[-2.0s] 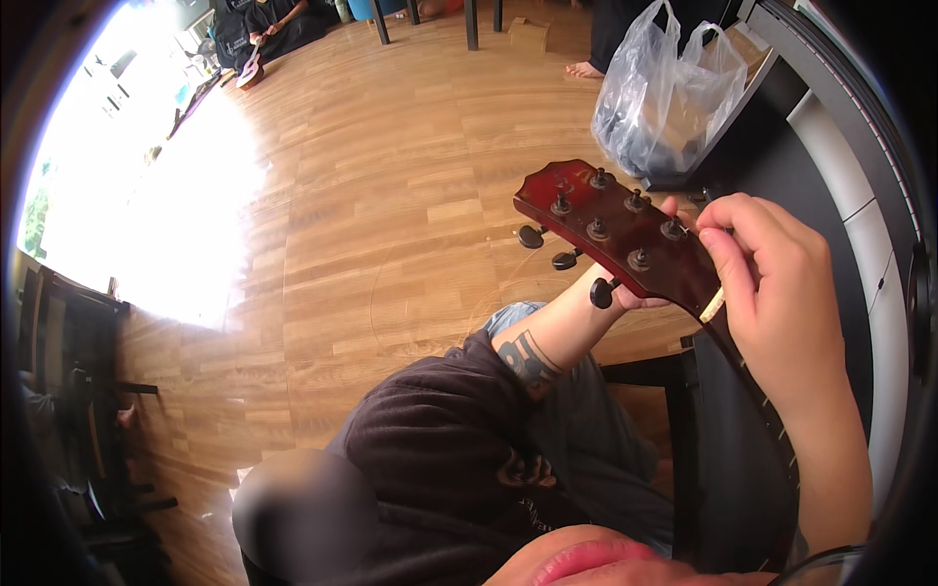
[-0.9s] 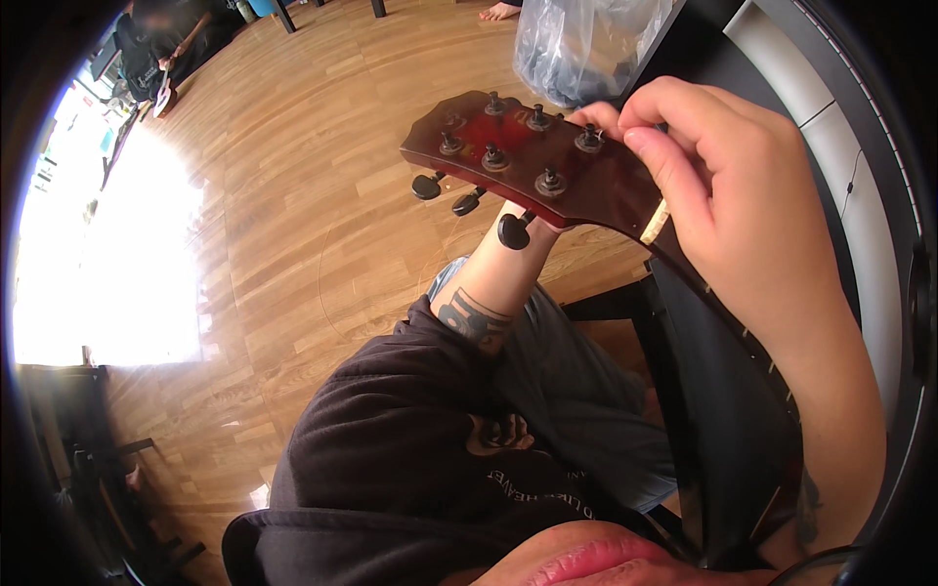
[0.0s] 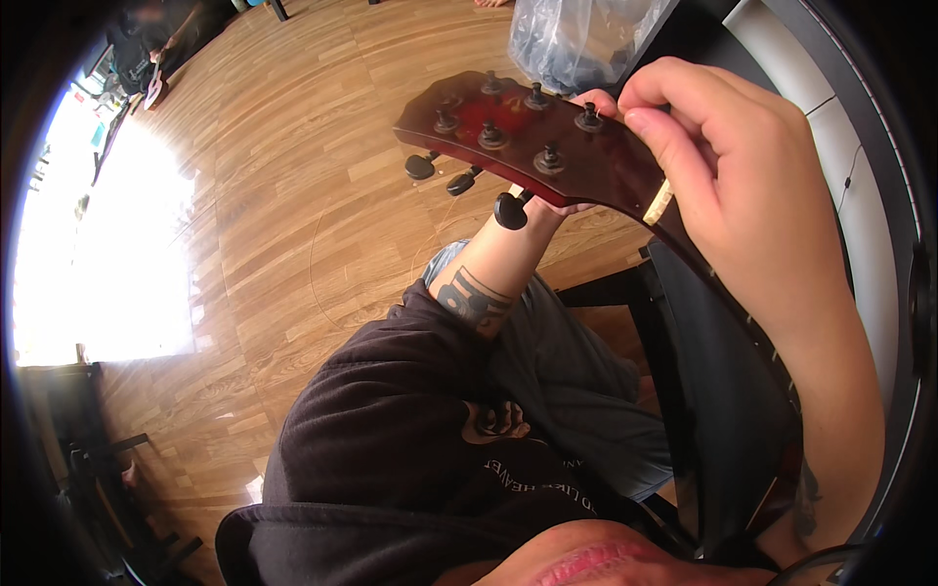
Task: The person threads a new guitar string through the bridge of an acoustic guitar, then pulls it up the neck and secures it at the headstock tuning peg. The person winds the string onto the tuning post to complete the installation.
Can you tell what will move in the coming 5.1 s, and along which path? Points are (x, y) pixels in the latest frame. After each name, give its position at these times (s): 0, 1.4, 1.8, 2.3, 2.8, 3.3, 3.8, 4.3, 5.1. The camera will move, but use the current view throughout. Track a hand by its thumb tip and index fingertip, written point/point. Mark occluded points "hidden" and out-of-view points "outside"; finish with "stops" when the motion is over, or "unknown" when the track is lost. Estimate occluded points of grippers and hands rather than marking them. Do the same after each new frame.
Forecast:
dark red acoustic guitar: (633, 183) (646, 182) (654, 184) (662, 184) (665, 187) (656, 187) (652, 185) (644, 183) (631, 176)
thin metal guitar string: (617, 119) (618, 109) (605, 115) (626, 81) (612, 89) (585, 88) (607, 96) (603, 95) (598, 92)
left hand: (551, 94)/(603, 97) (576, 89)/(605, 99) (582, 93)/(616, 97) (557, 94)/(598, 100) (596, 95)/(626, 105) (455, 53)/(482, 38) (593, 99)/(602, 83) (569, 102)/(585, 90) (561, 111)/(568, 96)
right hand: (643, 114)/(648, 115) (645, 113)/(623, 98) (631, 103)/(625, 92) (622, 67)/(641, 99) (617, 82)/(632, 119) (602, 86)/(607, 108) (599, 87)/(581, 94) (605, 110)/(604, 110) (607, 84)/(612, 85)

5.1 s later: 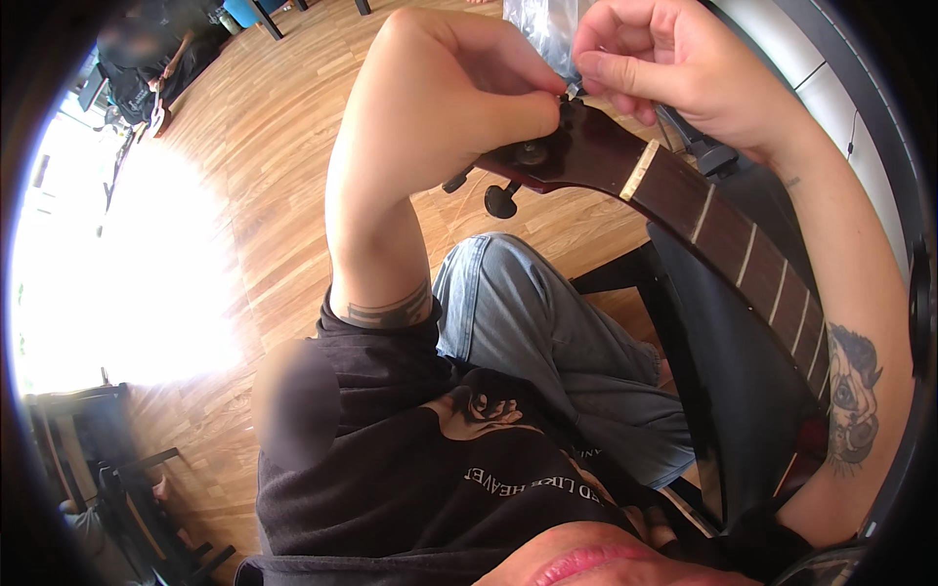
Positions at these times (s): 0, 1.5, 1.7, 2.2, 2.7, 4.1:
dark red acoustic guitar: (616, 158) (611, 151) (606, 150) (596, 145) (596, 152) (625, 171)
thin metal guitar string: (575, 82) (588, 91) (582, 87) (582, 92) (588, 103) (596, 102)
left hand: (542, 104)/(547, 89) (543, 102)/(562, 84) (537, 93)/(557, 77) (535, 85)/(556, 72) (414, 95)/(441, 68) (557, 87)/(572, 93)
right hand: (580, 74)/(587, 74) (618, 95)/(635, 96) (610, 86)/(615, 96) (606, 95)/(625, 114) (606, 100)/(629, 109) (613, 99)/(658, 131)

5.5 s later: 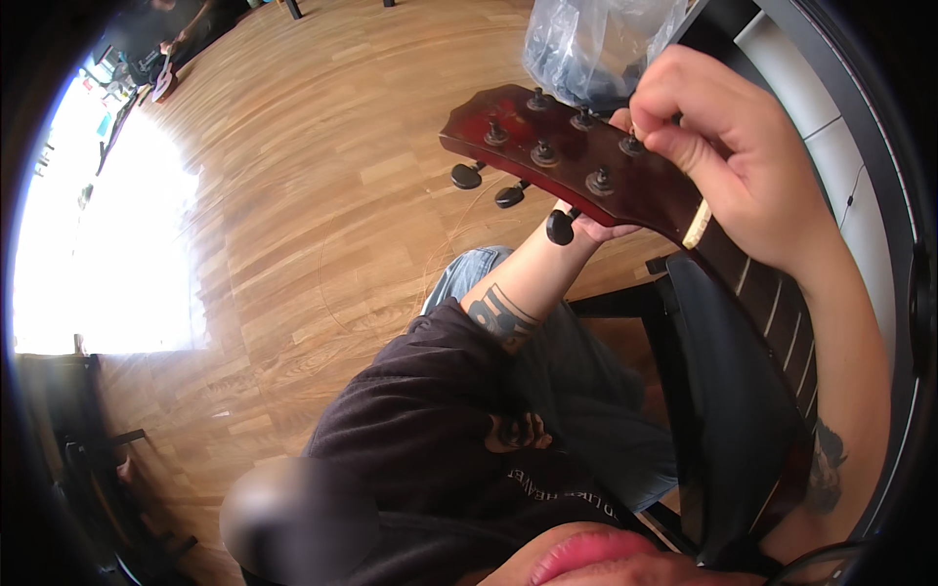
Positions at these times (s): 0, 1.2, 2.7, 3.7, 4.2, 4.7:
dark red acoustic guitar: (674, 205) (675, 200) (656, 210) (658, 208) (659, 203) (660, 198)
thin metal guitar string: (639, 136) (645, 136) (648, 144) (653, 148) (656, 146) (662, 149)
left hand: (634, 116)/(659, 119) (599, 126)/(616, 125) (595, 115)/(631, 135) (615, 122)/(631, 114) (620, 130)/(636, 136) (596, 130)/(627, 118)
right hand: (659, 133)/(667, 136) (657, 124)/(679, 151) (668, 145)/(707, 173) (682, 154)/(715, 170) (679, 148)/(719, 169) (683, 142)/(726, 187)

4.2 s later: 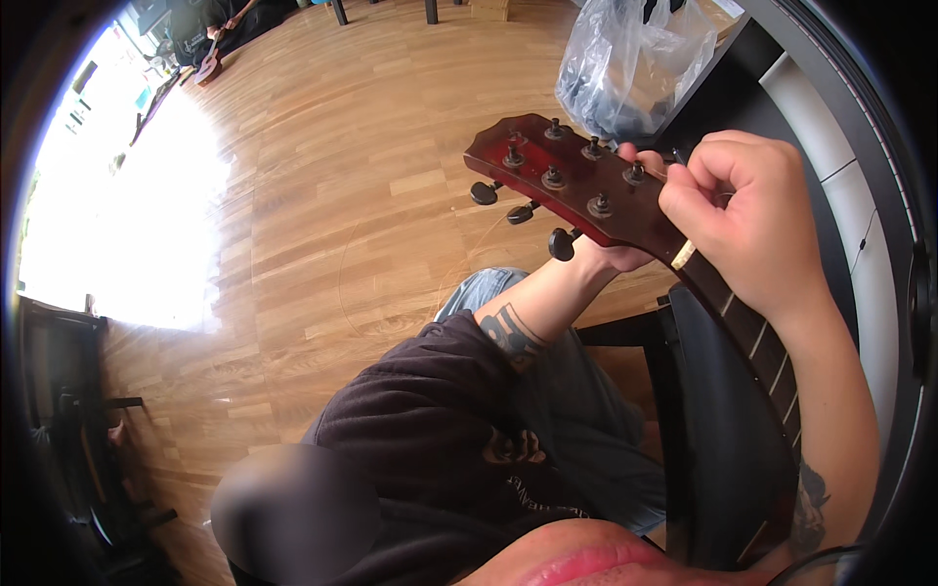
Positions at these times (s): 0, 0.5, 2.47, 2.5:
thin metal guitar string: (657, 177) (663, 180) (629, 154) (635, 155)
left hand: (631, 163)/(645, 170) (610, 162)/(639, 152) (615, 130)/(621, 122) (616, 132)/(623, 125)
right hand: (678, 179)/(715, 200) (683, 174)/(722, 218) (655, 164)/(668, 177) (653, 166)/(665, 176)

